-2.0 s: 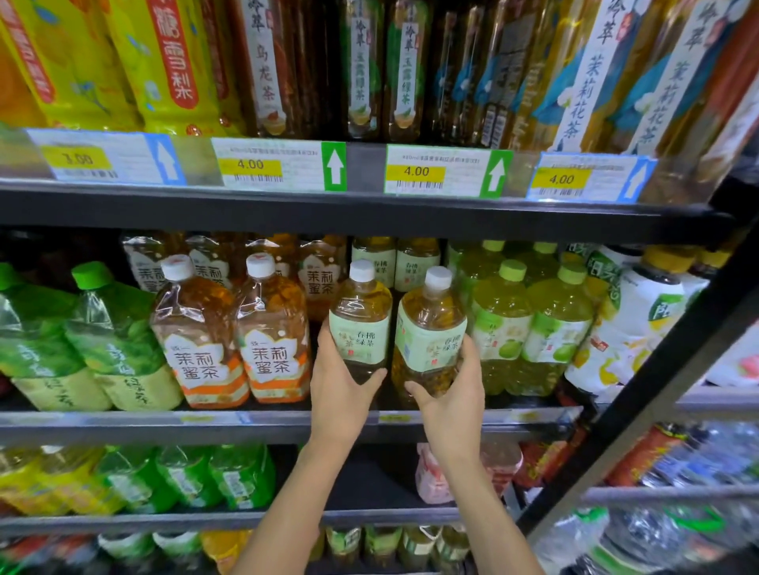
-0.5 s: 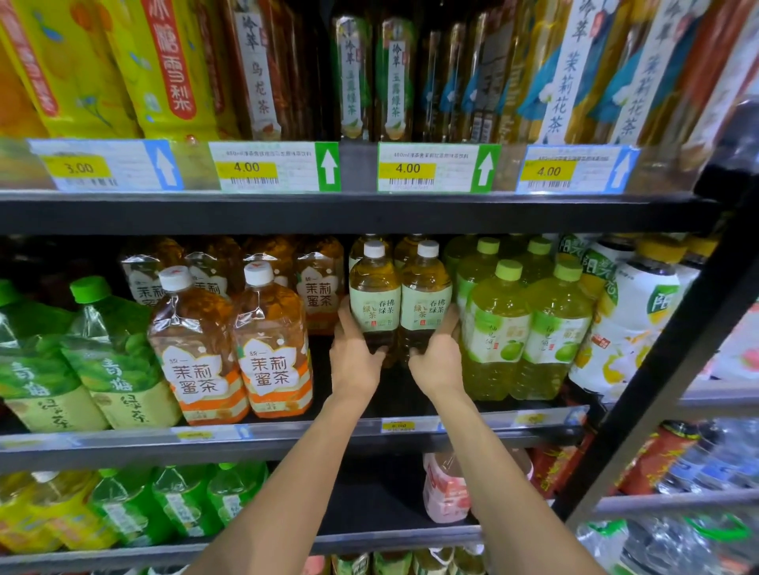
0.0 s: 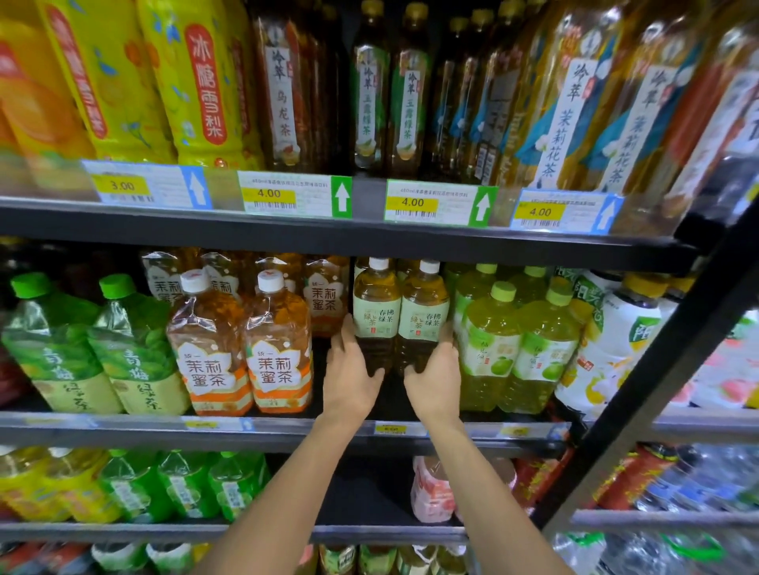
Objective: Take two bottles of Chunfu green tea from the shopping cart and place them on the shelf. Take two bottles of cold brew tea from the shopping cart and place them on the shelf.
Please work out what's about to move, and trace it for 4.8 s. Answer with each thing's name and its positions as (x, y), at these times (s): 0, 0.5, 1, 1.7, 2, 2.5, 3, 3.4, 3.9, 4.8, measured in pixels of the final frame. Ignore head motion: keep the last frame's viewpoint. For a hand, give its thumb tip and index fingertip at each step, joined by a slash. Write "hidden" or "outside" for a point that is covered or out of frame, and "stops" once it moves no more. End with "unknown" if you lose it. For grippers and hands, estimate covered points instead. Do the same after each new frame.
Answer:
left hand: (381, 370)/(348, 314) (368, 387)/(360, 339) (330, 409)/(321, 351) outside unknown
right hand: (411, 368)/(439, 330) (392, 398)/(391, 337) (362, 427)/(364, 355) outside outside unknown

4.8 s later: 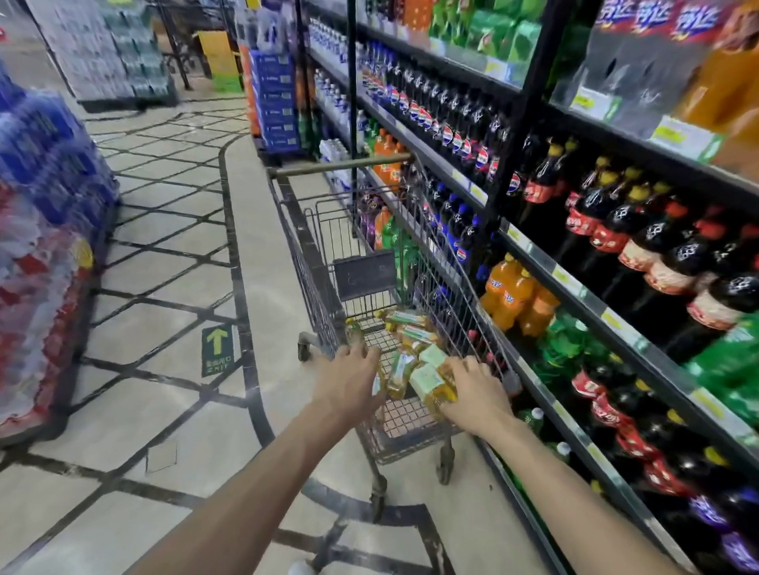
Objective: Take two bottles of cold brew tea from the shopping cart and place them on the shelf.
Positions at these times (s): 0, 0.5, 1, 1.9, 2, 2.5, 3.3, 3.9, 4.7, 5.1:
Chunfu green tea bottle, white cap: (436, 359) (436, 359) (436, 359) (436, 359) (436, 359) (440, 361) (428, 344) (429, 339) (424, 329) (415, 293)
Chunfu green tea bottle, white cap: (429, 385) (429, 385) (429, 385) (429, 385) (429, 385) (426, 388) (446, 375) (448, 384) (447, 352) (435, 317)
left hand: (386, 390)/(374, 349) (371, 331)/(372, 304) (399, 317)/(409, 298) (415, 349)/(432, 336) (417, 354)/(433, 340) (416, 361)/(437, 346) (409, 350)/(426, 334) (430, 355)/(436, 330) (436, 325)/(430, 328) (429, 290)/(430, 289)
right hand: (438, 400)/(445, 360) (404, 361)/(422, 332) (414, 345)/(436, 327) (423, 390)/(441, 371) (426, 392)/(441, 373) (418, 397)/(436, 378) (428, 376)/(454, 376) (429, 382)/(456, 388) (430, 348)/(458, 352) (420, 305)/(453, 319)

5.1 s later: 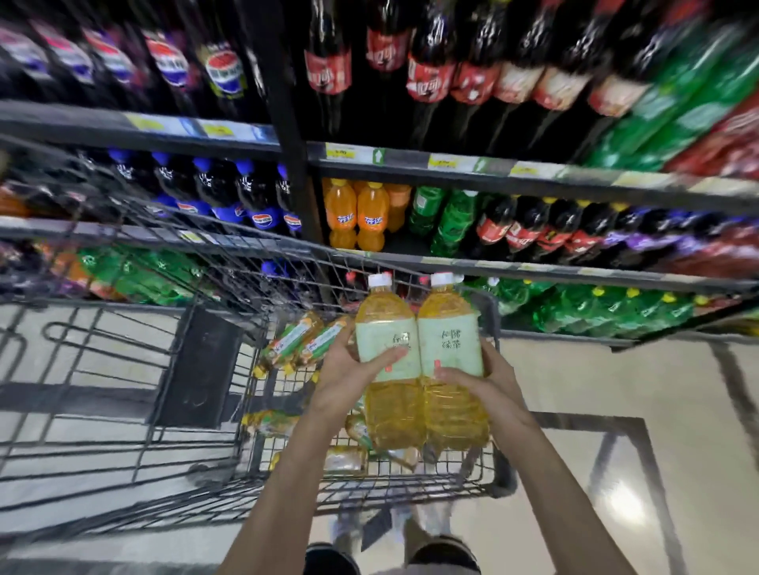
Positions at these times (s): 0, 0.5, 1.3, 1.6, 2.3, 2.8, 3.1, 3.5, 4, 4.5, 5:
Chunfu green tea bottle, white cap: (390, 365) (460, 408) outside outside outside outside outside outside outside outside outside
Chunfu green tea bottle, white cap: (451, 364) (553, 442) outside outside outside outside outside outside outside outside outside
left hand: (411, 348)/(367, 326) (514, 402)/(456, 330) outside outside outside outside outside outside outside outside outside
right hand: (430, 378)/(452, 336) (523, 441)/(540, 385) outside outside outside outside outside outside outside outside outside

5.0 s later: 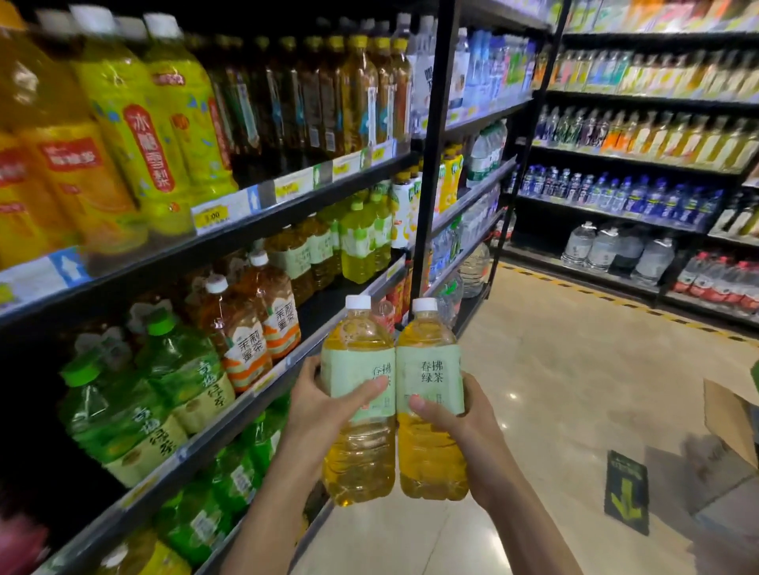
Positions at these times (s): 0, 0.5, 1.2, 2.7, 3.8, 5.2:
Chunfu green tea bottle, white cap: (358, 403) (387, 316) (351, 277) (332, 259) (317, 270) (322, 268)
Chunfu green tea bottle, white cap: (429, 401) (417, 328) (383, 296) (328, 278) (321, 285) (308, 280)
left hand: (390, 379)/(344, 348) (409, 295)/(367, 284) (370, 266)/(333, 253) (351, 257)/(309, 243) (335, 265)/(297, 261) (342, 284)/(311, 266)
right hand: (412, 407)/(429, 371) (426, 304)/(431, 284) (382, 277)/(390, 250) (357, 263)/(352, 229) (341, 271)/(345, 236) (359, 264)/(342, 237)

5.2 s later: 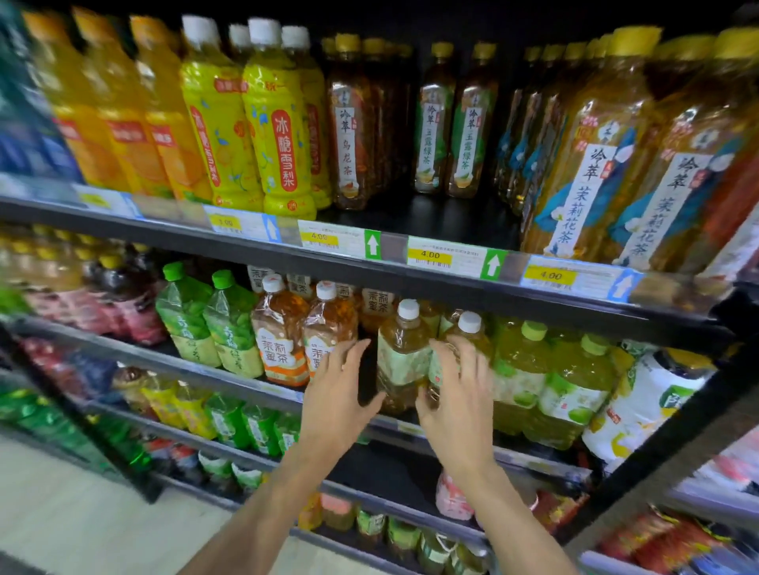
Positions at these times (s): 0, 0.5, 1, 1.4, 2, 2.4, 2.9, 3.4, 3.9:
left hand: (384, 393)/(366, 342) (248, 414)/(233, 359) outside outside outside outside outside outside outside
right hand: (426, 396)/(432, 346) (286, 400)/(276, 335) outside outside outside outside outside outside outside

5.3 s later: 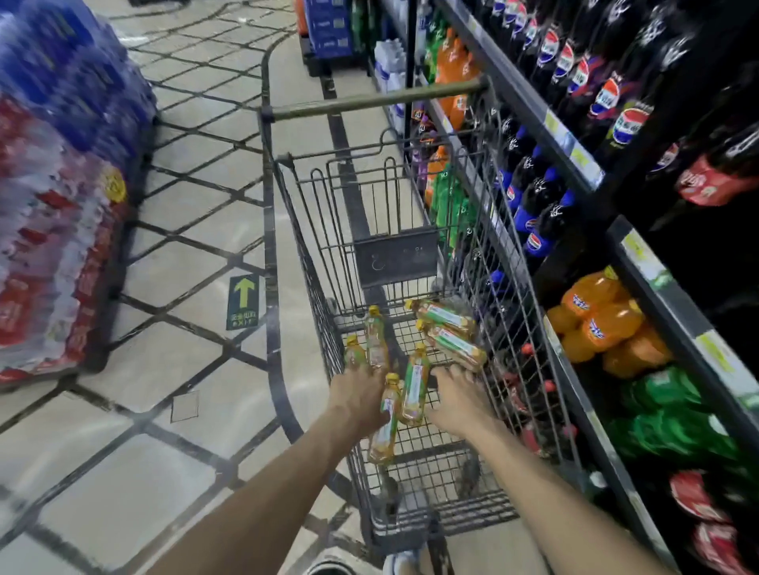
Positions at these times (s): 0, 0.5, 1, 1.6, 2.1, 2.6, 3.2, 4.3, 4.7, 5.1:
cold brew tea bottle, yellow cap: (387, 421) (387, 421) (389, 404) (397, 408) (421, 377) (434, 326) (610, 449) hidden hidden hidden
cold brew tea bottle, yellow cap: (415, 385) (415, 385) (415, 382) (431, 399) (459, 383) (490, 364) outside hidden hidden hidden
left hand: (393, 407)/(379, 365) (398, 407)/(389, 373) (399, 444)/(375, 392) (406, 430)/(378, 403) (435, 399)/(414, 377) (440, 366)/(424, 325) (634, 552)/(612, 405) unknown
right hand: (417, 409)/(430, 373) (409, 394)/(431, 365) (401, 382)/(424, 355) (426, 417)/(438, 391) (436, 399)/(466, 382) (446, 374)/(492, 365) outside unknown

